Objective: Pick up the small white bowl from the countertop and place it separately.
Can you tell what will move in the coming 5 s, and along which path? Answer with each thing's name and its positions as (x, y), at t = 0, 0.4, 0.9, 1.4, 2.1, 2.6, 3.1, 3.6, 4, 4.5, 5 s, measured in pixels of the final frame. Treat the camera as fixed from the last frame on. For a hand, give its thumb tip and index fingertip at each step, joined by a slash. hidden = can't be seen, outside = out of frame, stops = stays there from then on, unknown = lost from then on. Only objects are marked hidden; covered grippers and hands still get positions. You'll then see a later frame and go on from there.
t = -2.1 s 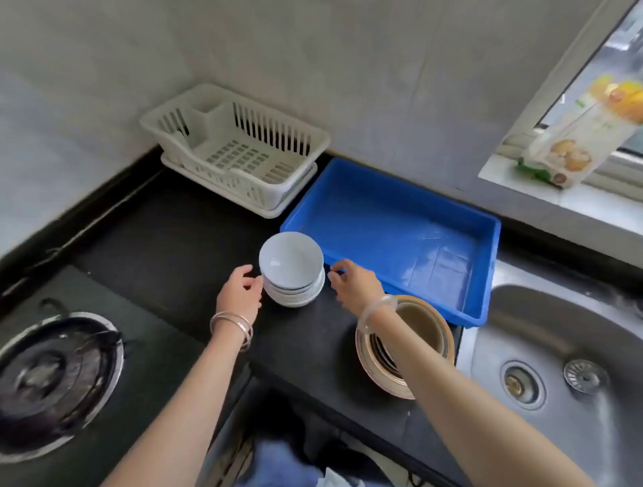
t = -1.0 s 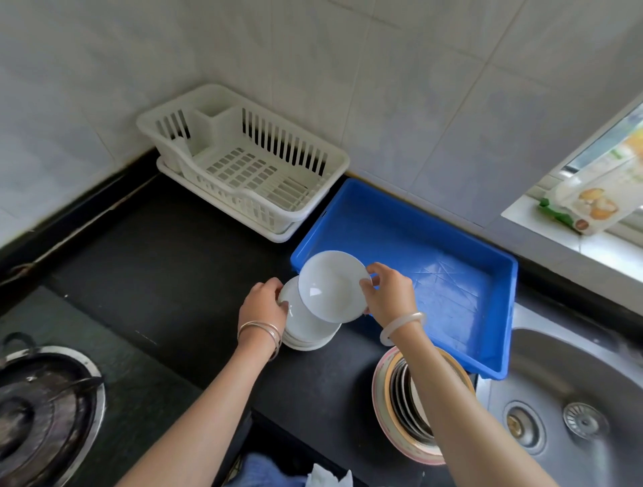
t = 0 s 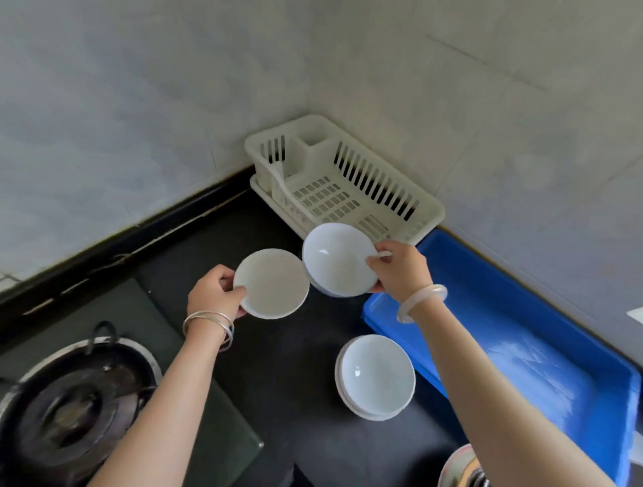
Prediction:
small white bowl: (340, 260) (265, 235) (244, 221) (244, 217) (235, 201) stops
small white bowl: (271, 284) (206, 261) (191, 239) (191, 237) (191, 226) stops
small white bowl: (376, 377) (376, 377) (376, 377) (376, 377) (376, 377) (376, 377) (376, 377) (367, 365) (377, 362) (408, 362) (392, 319)
small white bowl: hidden hidden hidden hidden hidden hidden hidden hidden (360, 400) (369, 376) (329, 327)
left hand: (242, 289)/(242, 280) (183, 276)/(178, 270) (177, 256)/(169, 250) (180, 255)/(174, 253) (184, 244)/(176, 242) (199, 255)/(191, 250) (342, 333)/(345, 326) (344, 367)/(346, 347) (348, 363)/(344, 353) (346, 355)/(347, 348) (296, 320)/(298, 307)
right hand: (372, 258)/(367, 250) (290, 240)/(287, 233) (266, 229)/(267, 223) (259, 230)/(265, 223) (248, 213)/(256, 208) (260, 215)/(258, 215) (380, 307)/(365, 303) (410, 370)/(413, 372) (426, 367)/(426, 366) (454, 376)/(451, 368) (432, 329)/(428, 325)

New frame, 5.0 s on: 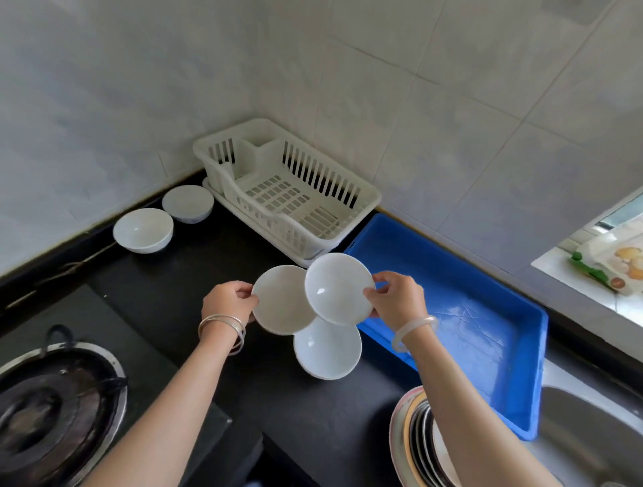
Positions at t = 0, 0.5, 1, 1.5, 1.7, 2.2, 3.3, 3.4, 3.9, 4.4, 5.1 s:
small white bowl: (340, 289) (262, 259) (239, 249) (234, 244) (233, 243) (223, 232) stops
small white bowl: (282, 300) (194, 276) (179, 265) stops
small white bowl: (328, 348) (328, 348) (328, 348) (328, 348) (328, 348) (328, 348) (328, 348) (328, 348) (326, 341) (347, 327) (293, 282)
larger white bowl: hidden hidden hidden hidden hidden hidden hidden hidden hidden (322, 351) (230, 312)
left hand: (252, 298)/(254, 287) (164, 288)/(166, 279) (157, 280)/(153, 272) (158, 280)/(154, 276) (163, 280)/(153, 275) (163, 279)/(154, 276) (292, 338)/(288, 325) (301, 349)/(296, 329) (301, 356)/(296, 337) (302, 353)/(298, 331) (210, 331)/(198, 312)
right hand: (370, 289)/(365, 284) (284, 256)/(280, 246) (257, 248)/(257, 240) (249, 247)/(252, 239) (245, 251)/(251, 241) (236, 240)/(242, 232) (357, 317)/(349, 316) (362, 333)/(360, 330) (363, 336)/(362, 338) (384, 332)/(383, 339) (321, 289)/(317, 289)

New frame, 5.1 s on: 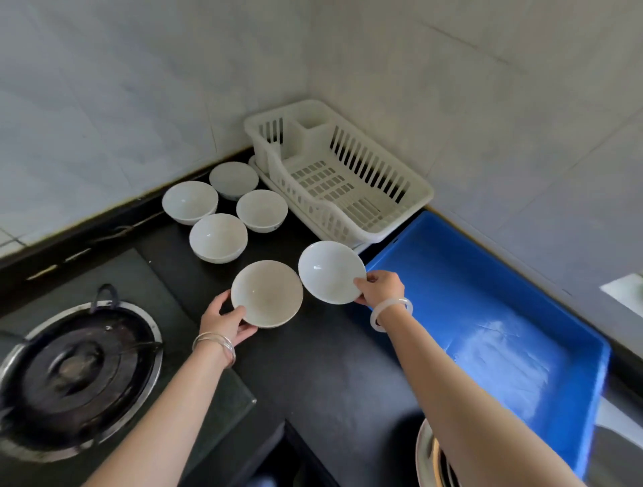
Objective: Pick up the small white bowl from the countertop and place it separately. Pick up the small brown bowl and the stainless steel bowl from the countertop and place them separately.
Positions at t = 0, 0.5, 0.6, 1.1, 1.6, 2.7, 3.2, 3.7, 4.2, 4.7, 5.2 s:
small white bowl: (332, 272) (305, 251) (305, 252) (300, 249) (296, 246) stops
larger white bowl: (266, 294) (244, 281) stops
small brown bowl: (503, 466) (503, 466) (503, 466) (503, 466) (503, 466) (503, 466) (500, 479) outside (573, 477) (451, 366) (337, 297)
small brown bowl: hidden hidden hidden hidden hidden hidden hidden (470, 474) (481, 446) (375, 353) (292, 331)
left hand: (244, 310)/(235, 290) (227, 301)/(214, 283) (227, 300)/(214, 283) (229, 300)/(219, 291) (228, 300)/(222, 294) (459, 431)/(456, 418) (466, 443)/(471, 432) (473, 444)/(471, 443) (472, 413)/(470, 419) (350, 342)/(350, 347) (264, 333)/(264, 337)
right hand: (360, 284)/(356, 283) (327, 263)/(322, 264) (326, 263)/(322, 266) (320, 261)/(319, 258) (313, 261)/(312, 256) (518, 445)/(512, 438) (530, 480)/(537, 483) outside outside/(592, 476) (472, 374)/(472, 362) (364, 308)/(361, 299)

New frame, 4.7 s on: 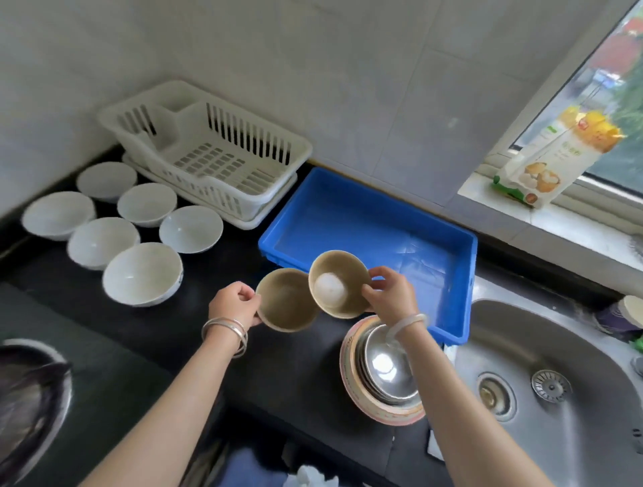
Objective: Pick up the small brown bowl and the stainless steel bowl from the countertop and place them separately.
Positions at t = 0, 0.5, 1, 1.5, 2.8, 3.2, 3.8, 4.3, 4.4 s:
small brown bowl: (341, 284) (244, 264) (230, 264) stops
small brown bowl: (287, 300) (209, 309) (197, 314) stops
small stainless steel bowl: (392, 362) hidden hidden hidden (396, 360) (407, 360) (423, 348) (356, 305) (331, 299)
stainless steel bowl: hidden hidden hidden hidden hidden (372, 377) (384, 356) (307, 334) (288, 341)
left hand: (257, 296)/(257, 300) (177, 319)/(176, 321) (163, 326)/(162, 323) (165, 323)/(165, 317) (366, 345)/(365, 336) (364, 335)/(364, 345) (365, 333)/(366, 335) (275, 332)/(273, 333) (255, 343)/(251, 345)
right hand: (365, 287)/(364, 278) (272, 267)/(269, 260) (255, 267)/(255, 261) (252, 270)/(256, 263) (427, 358)/(425, 362) (437, 358)/(438, 361) (449, 350)/(448, 349) (385, 306)/(383, 301) (362, 301)/(359, 298)

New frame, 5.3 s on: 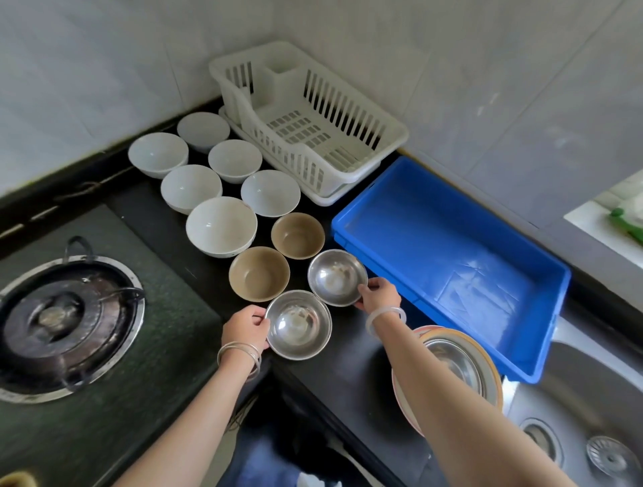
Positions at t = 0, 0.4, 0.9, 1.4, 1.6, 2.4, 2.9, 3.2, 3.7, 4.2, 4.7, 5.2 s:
small stainless steel bowl: (454, 367) (454, 367) (454, 367) (454, 367) (454, 367) (490, 403) (502, 400) (522, 382) (454, 316) (392, 310) (388, 313) (387, 313)
stainless steel bowl: hidden hidden hidden hidden hidden (441, 406) (454, 398) (465, 375) (393, 355) (357, 371) stops
left hand: (267, 320)/(270, 315) (262, 320)/(265, 312) (309, 311)/(312, 302) (428, 360)/(426, 336) (423, 358)/(424, 342) (435, 370)/(437, 349) (451, 349)/(447, 351) (455, 329)/(453, 333) (366, 315)/(369, 313) (335, 331)/(339, 329) (342, 330)/(348, 330) (335, 329)/(353, 326)
right hand: (362, 285)/(364, 283) (360, 285)/(360, 282) (419, 305)/(411, 303) (480, 397)/(497, 387) (467, 395)/(492, 392) (522, 413)/(523, 410) (533, 409)/(529, 407) (551, 393)/(544, 392) (482, 319)/(475, 315) (428, 318)/(423, 323) (429, 318)/(419, 319) (428, 320)/(418, 318)

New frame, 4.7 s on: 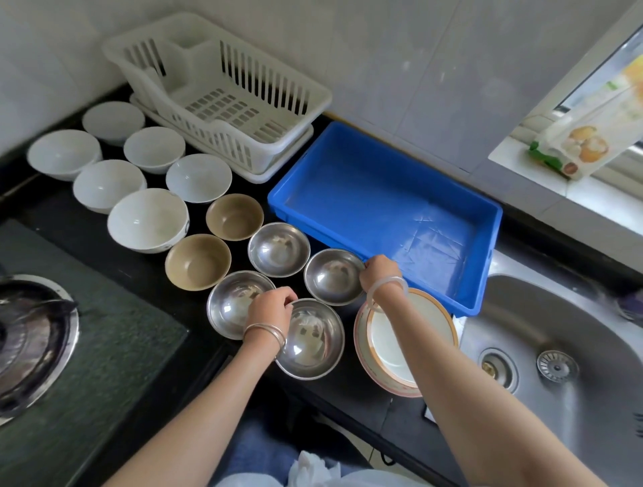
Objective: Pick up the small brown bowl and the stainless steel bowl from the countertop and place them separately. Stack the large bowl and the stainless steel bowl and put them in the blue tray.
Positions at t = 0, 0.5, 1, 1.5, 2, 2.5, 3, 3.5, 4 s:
white bowl with orange rim: (410, 338) (410, 338) (410, 338) (412, 338) (412, 338) (453, 333) (504, 420) (493, 434) (490, 435)
left hand: (290, 301)/(296, 301) (284, 302)/(301, 295) (298, 293)/(309, 291) (380, 311)/(375, 305) (372, 299)/(382, 294) (413, 290)/(426, 285) (465, 369)/(469, 363) (459, 385)/(462, 378) (442, 358)/(443, 348)
right hand: (374, 275)/(366, 278) (374, 276)/(366, 277) (384, 271)/(375, 280) (451, 334)/(451, 333) (449, 347)/(446, 354) (495, 357)/(486, 364) (551, 448)/(539, 452) (536, 458)/(526, 460) (552, 436)/(546, 425)

